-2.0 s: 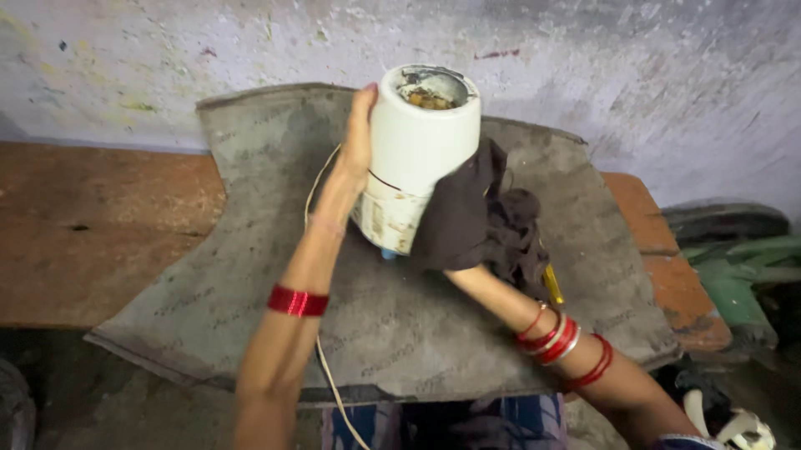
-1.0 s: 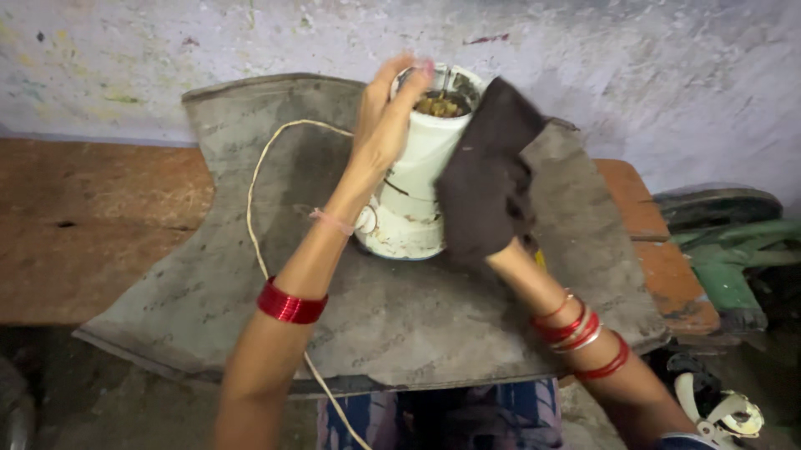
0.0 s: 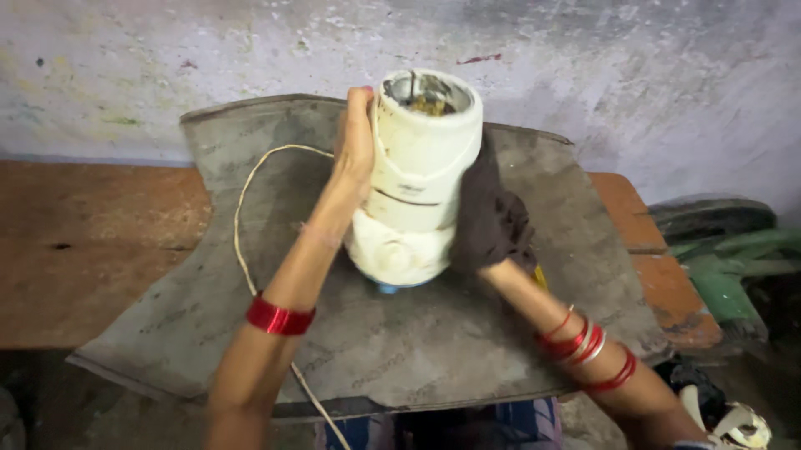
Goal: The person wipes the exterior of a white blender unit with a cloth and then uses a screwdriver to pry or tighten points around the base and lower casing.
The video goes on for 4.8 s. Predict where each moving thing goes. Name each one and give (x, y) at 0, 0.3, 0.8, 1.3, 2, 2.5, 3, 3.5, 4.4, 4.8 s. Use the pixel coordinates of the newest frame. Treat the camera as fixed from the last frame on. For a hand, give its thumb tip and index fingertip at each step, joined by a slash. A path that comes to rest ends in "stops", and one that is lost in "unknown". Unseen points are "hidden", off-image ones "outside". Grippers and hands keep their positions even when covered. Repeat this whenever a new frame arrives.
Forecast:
white blender base: (416, 177) (409, 165) (385, 165) (380, 175) (383, 172) (385, 172) (387, 170) (400, 167) stops
dark brown cloth: (488, 212) (477, 164) (474, 164) (439, 167) (463, 175) (462, 174) (470, 176) (542, 244) (529, 222) (484, 265)
left hand: (365, 90)/(398, 104) (365, 123)/(359, 106) (361, 75)/(374, 69) (364, 74)/(380, 74) (366, 87)/(383, 77) stops
right hand: (452, 167)/(458, 129) (453, 105)/(446, 87) (447, 136)/(448, 103) (399, 151)/(399, 124) (419, 158)/(421, 123) (417, 156)/(422, 141) (432, 157)/(427, 134) (505, 221)/(488, 206) (543, 164)/(529, 169) (472, 226)/(479, 176)

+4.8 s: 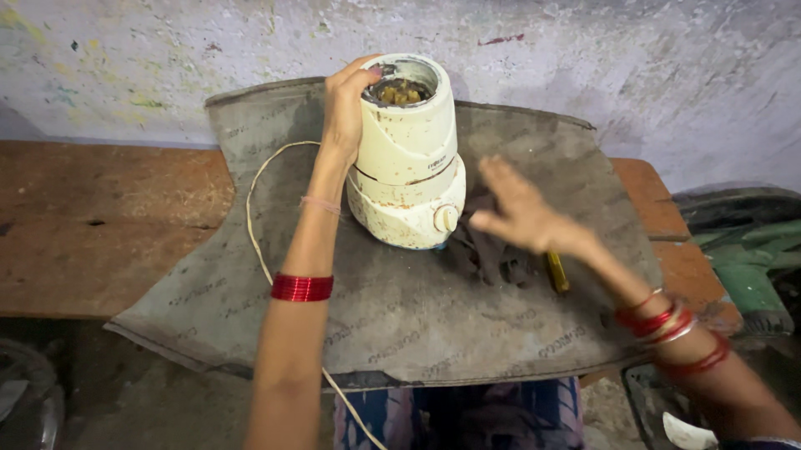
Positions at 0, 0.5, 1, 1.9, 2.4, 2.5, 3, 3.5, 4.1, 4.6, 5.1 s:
white blender base: (405, 153) (400, 153) (393, 147) (382, 164) (392, 151) (384, 150) (392, 150) (388, 146) (400, 150) (398, 160) (402, 151)
dark brown cloth: (491, 250) (465, 191) (440, 199) (432, 173) (438, 189) (430, 178) (427, 192) (410, 180) (425, 198) (418, 147) (456, 204)
left hand: (372, 74)/(388, 59) (369, 74)/(387, 59) (369, 69)/(384, 57) (369, 70)/(386, 59) (368, 72)/(385, 63) (366, 69)/(383, 61) (365, 65)/(384, 60) (364, 64)/(384, 59) (368, 65)/(386, 60) (344, 51)/(388, 62) (351, 58)/(369, 57)
right hand: (479, 211)/(487, 161) (465, 139)/(487, 121) (411, 182)/(398, 153) (388, 146)/(369, 125) (419, 167)/(411, 164) (400, 160)/(390, 153) (411, 170)/(403, 164) (401, 155)/(393, 150) (436, 158)/(435, 154) (363, 138)/(344, 116) (475, 149)/(475, 134)

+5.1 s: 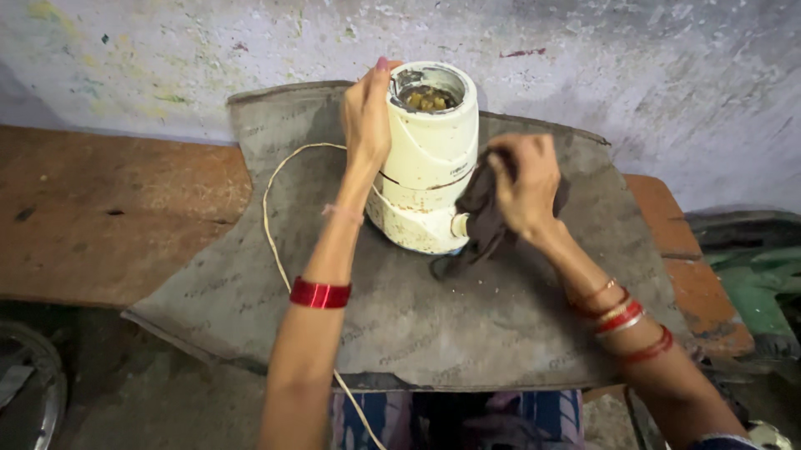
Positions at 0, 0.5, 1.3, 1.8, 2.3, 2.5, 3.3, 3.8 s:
white blender base: (424, 159) (431, 163) (436, 162) stops
dark brown cloth: (488, 210) (502, 225) (549, 205) stops
yellow-handled screwdriver: hidden hidden (602, 286) (663, 274) (568, 262) (556, 262) (514, 270) (539, 262)
left hand: (382, 67)/(398, 67) (443, 146)/(389, 78) (455, 108)/(412, 69) (460, 112)/(417, 73) (453, 107)/(418, 84) (453, 108)/(418, 87) (456, 109)/(418, 96) (455, 109)/(419, 95)
right hand: (496, 160)/(497, 146) (507, 166)/(507, 159) (580, 259)/(580, 240) (654, 266)/(663, 247) (540, 240)/(538, 235) (524, 239)/(524, 234) (483, 249)/(487, 238) (506, 245)/(511, 235)

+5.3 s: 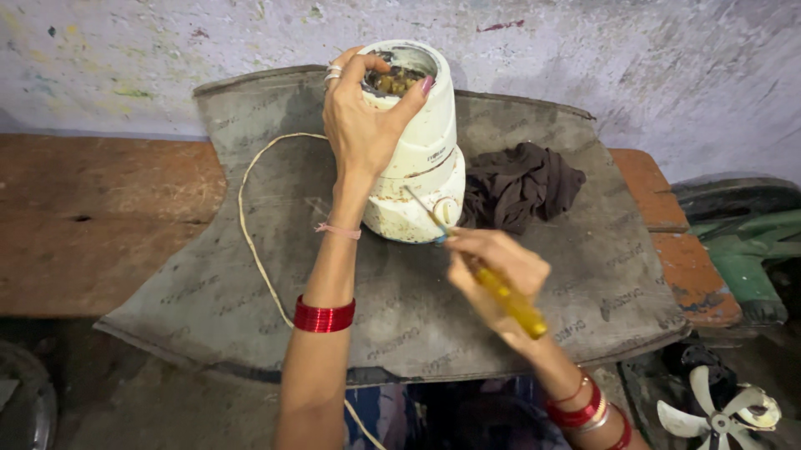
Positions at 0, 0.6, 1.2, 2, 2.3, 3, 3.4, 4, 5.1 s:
yellow-handled screwdriver: (481, 269) (519, 247) (544, 218) (535, 224) (534, 223) (532, 223) (535, 218) (520, 231) (571, 245)
left hand: (423, 89)/(383, 74) (421, 89)/(382, 74) (417, 88)/(387, 79) (418, 89)/(384, 84) (416, 90)/(383, 85) (416, 91)/(381, 85) (416, 90)/(382, 86) (417, 91)/(383, 86) (429, 138)/(419, 115)
right hand: (457, 255)/(458, 243) (487, 226)/(487, 216) (519, 205)/(519, 195) (514, 208)/(511, 197) (514, 209)/(509, 200) (508, 207)/(503, 196) (509, 206)/(507, 197) (498, 211)/(499, 200) (545, 224)/(542, 217)

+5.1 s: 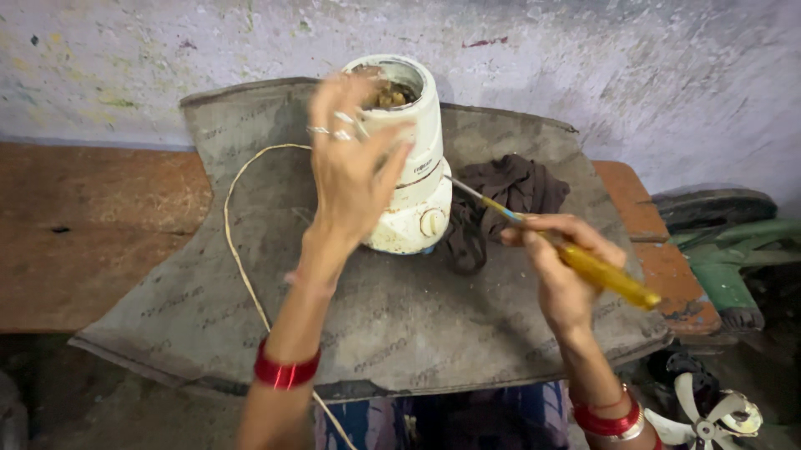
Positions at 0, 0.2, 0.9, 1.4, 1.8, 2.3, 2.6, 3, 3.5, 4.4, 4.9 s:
white blender base: (407, 155) (407, 155) (407, 155) (398, 136) (399, 139) (395, 142) (394, 142) (392, 148) (393, 150) (390, 149) (385, 150)
yellow-handled screwdriver: (558, 246) (576, 229) (576, 151) (525, 214) (517, 230) (517, 193) (513, 204) (537, 203) (521, 213) (488, 251) (481, 256)
left hand: (418, 142)/(408, 119) (446, 202)/(449, 181) (419, 167)/(417, 161) (373, 146)/(306, 91) (339, 160)/(321, 121) (336, 153)/(335, 129) stops
right hand: (533, 226)/(530, 219) (563, 225)/(556, 213) (489, 153)/(483, 148) (462, 177)/(468, 173) (461, 183)/(466, 183) (460, 165)/(464, 162) (461, 193)/(468, 193) (460, 194)/(463, 191) (448, 200)/(452, 197) (422, 218)/(423, 211) (419, 229)/(413, 221)

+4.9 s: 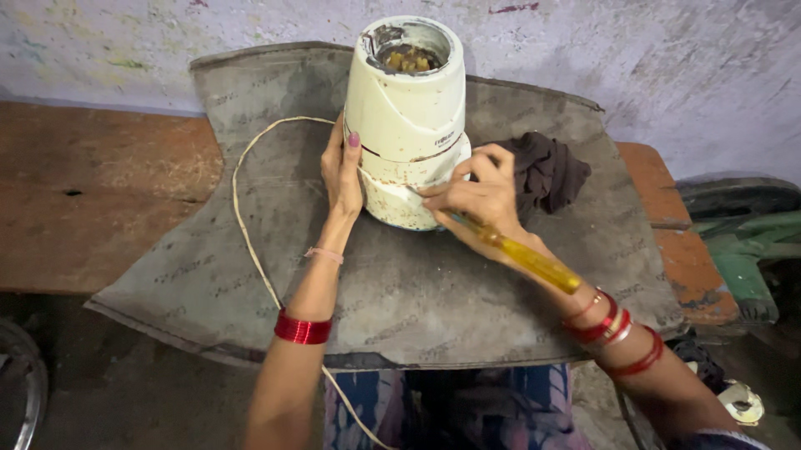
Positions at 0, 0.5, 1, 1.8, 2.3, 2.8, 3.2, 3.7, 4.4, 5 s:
yellow-handled screwdriver: (498, 241) (492, 234) (478, 227) (462, 248) (464, 253) (444, 244) (464, 254) (452, 255) (462, 260) (468, 265)
right hand: (434, 211)/(430, 202) (432, 209)/(429, 203) (414, 206)/(409, 197) (402, 216)/(399, 209) (423, 212)/(416, 208) (407, 207)/(399, 199) (418, 215)/(413, 208) (416, 211)/(411, 207) (422, 210)/(419, 203) (425, 211)/(428, 209)

